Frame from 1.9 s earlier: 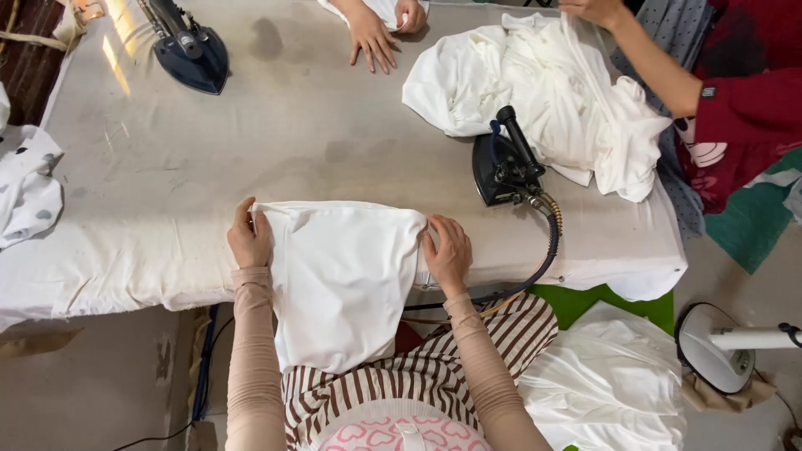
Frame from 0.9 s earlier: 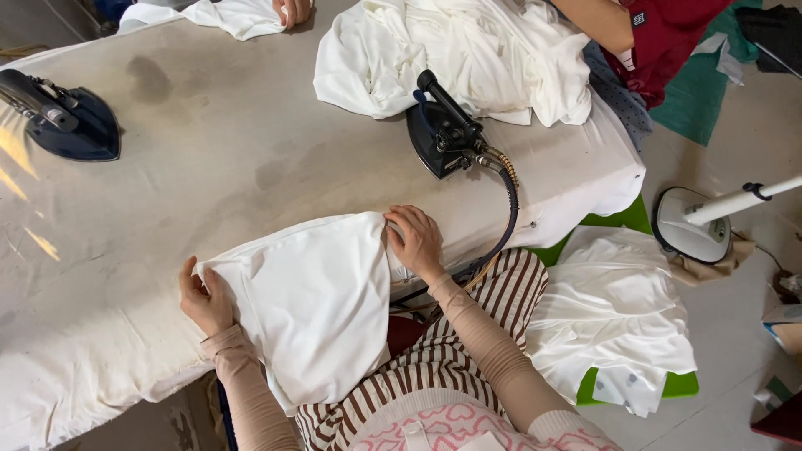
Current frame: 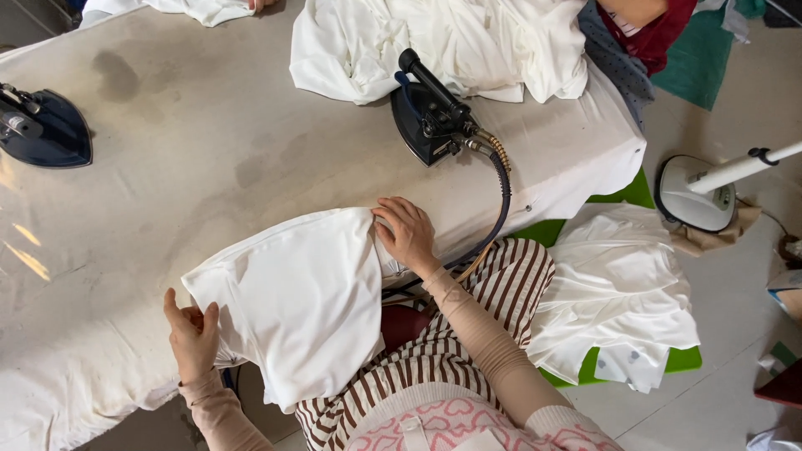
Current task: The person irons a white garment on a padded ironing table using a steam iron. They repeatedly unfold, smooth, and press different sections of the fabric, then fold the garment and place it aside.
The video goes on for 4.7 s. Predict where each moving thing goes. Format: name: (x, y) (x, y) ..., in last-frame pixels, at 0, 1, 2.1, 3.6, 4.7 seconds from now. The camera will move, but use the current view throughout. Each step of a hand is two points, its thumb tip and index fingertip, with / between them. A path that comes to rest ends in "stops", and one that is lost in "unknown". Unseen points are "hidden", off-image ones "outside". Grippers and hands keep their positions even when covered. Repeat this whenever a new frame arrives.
left hand: (211, 308)/(172, 291) (332, 240)/(324, 216) (368, 239)/(360, 210) (368, 239)/(347, 205) (367, 239)/(351, 202)
right hand: (376, 225)/(374, 211) (376, 226)/(373, 214) (353, 210)/(355, 205) (354, 218)/(362, 216) (357, 215)/(362, 208)

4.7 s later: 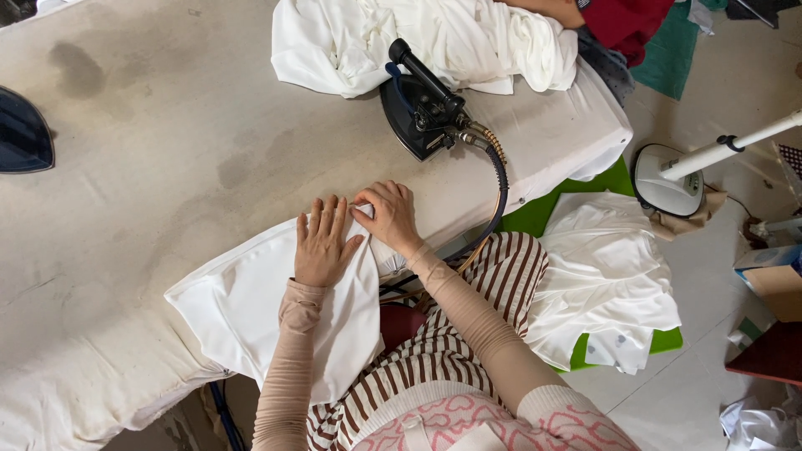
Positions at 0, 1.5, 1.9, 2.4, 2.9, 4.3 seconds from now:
white garment: (291, 301) (287, 294) (284, 296) (282, 295) (283, 292) (281, 286)
left hand: (364, 237)/(346, 199) (353, 232)/(340, 203) stops
right hand: (353, 213)/(358, 205) (467, 41)/(484, 15) (501, 22)/(481, 12) (348, 197)/(344, 196) (351, 193)/(346, 193) (636, 353)/(710, 335)

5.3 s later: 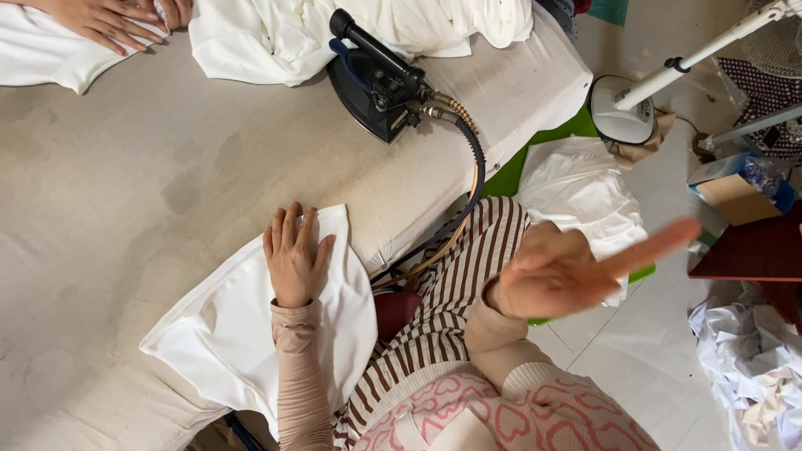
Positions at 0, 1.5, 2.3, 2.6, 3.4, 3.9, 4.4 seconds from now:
left hand: (330, 235)/(311, 211) (332, 232)/(313, 209) (293, 259)/(274, 233) (140, 331)/(111, 319) (154, 352)/(150, 334) (138, 352)/(138, 341) (121, 351)/(121, 341)
right hand: (623, 282)/(688, 241) (322, 211)/(316, 196) (322, 218)/(324, 206) (321, 215)/(328, 210) (321, 218)/(320, 200) (324, 211)/(329, 204) (323, 208)/(322, 194)

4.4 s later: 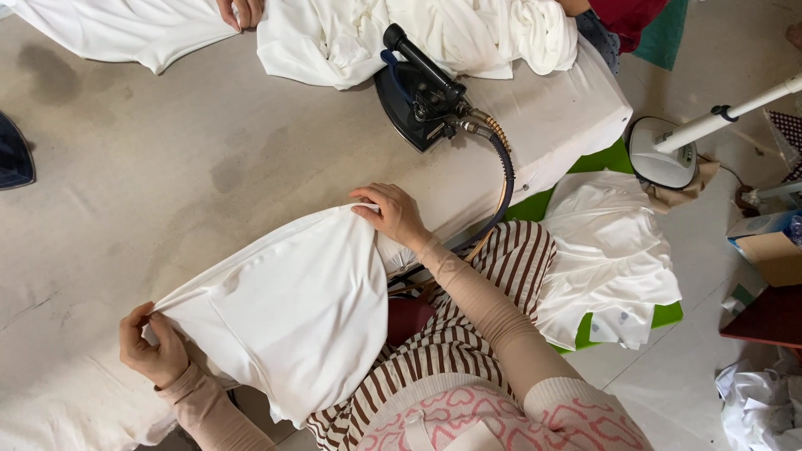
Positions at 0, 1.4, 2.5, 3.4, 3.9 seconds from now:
white garment: (293, 307) (297, 312) (253, 329) (267, 301) (261, 326)
left hand: (148, 316)/(149, 307) (192, 299)/(178, 303) (68, 383)/(67, 380) (211, 285)/(194, 264) (188, 340)/(182, 339)
right hand: (351, 209)/(352, 196) (351, 220)/(361, 212) (397, 204)/(411, 194) (324, 221)/(324, 214) (295, 283)/(288, 251)

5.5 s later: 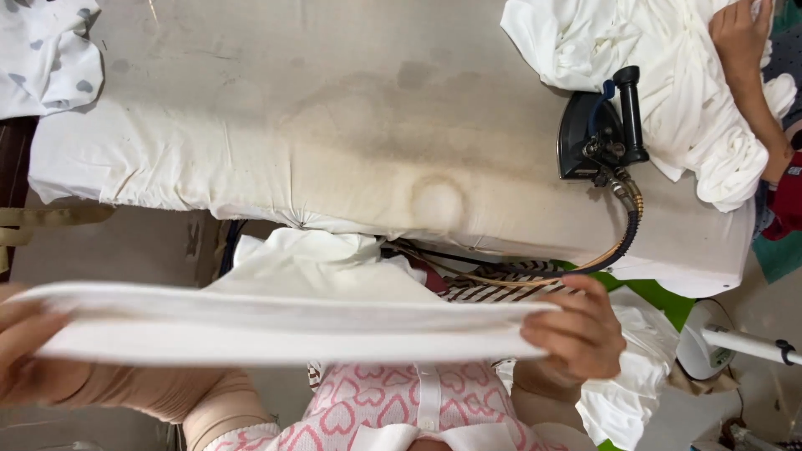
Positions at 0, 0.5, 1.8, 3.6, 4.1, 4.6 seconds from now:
white garment: (307, 307) (350, 226) (373, 186) (385, 188) (374, 188) (382, 188)
black steam iron with hose: (599, 129) (599, 129) (599, 129) (538, 155) (444, 156) (419, 143)
left hand: (72, 345)/(85, 294) (194, 198)/(198, 198) (302, 110)/(297, 91) (315, 109)/(299, 105) (314, 113)/(310, 108) (318, 108)/(310, 114)
right hand: (528, 348)/(522, 324) (483, 254)/(497, 248) (453, 173)/(461, 156) (542, 139)/(573, 154) (435, 153)/(472, 149) unknown

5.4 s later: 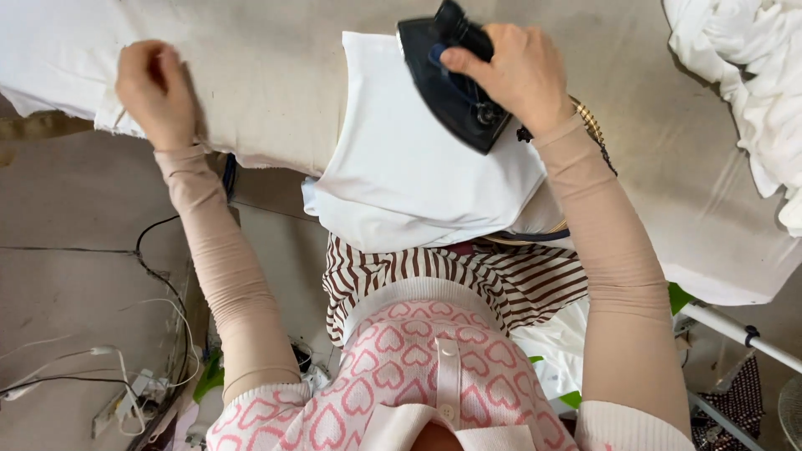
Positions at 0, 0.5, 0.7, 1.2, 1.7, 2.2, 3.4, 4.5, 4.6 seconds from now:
black steam iron with hose: (454, 80) (400, 90) (361, 65) (507, 99) (609, 123) (685, 140) (408, 65) (657, 159) (695, 164)
left hand: (162, 50)/(171, 46) (139, 51)/(159, 60) (139, 46)/(158, 53) (147, 44)/(164, 55) (147, 45)/(163, 54) (140, 45)/(150, 50) (136, 36)/(150, 44) (154, 50)/(156, 51) (153, 50)/(156, 53)
right hand: (441, 56)/(501, 67) (397, 100)/(454, 88) (363, 86)/(428, 72) unknown

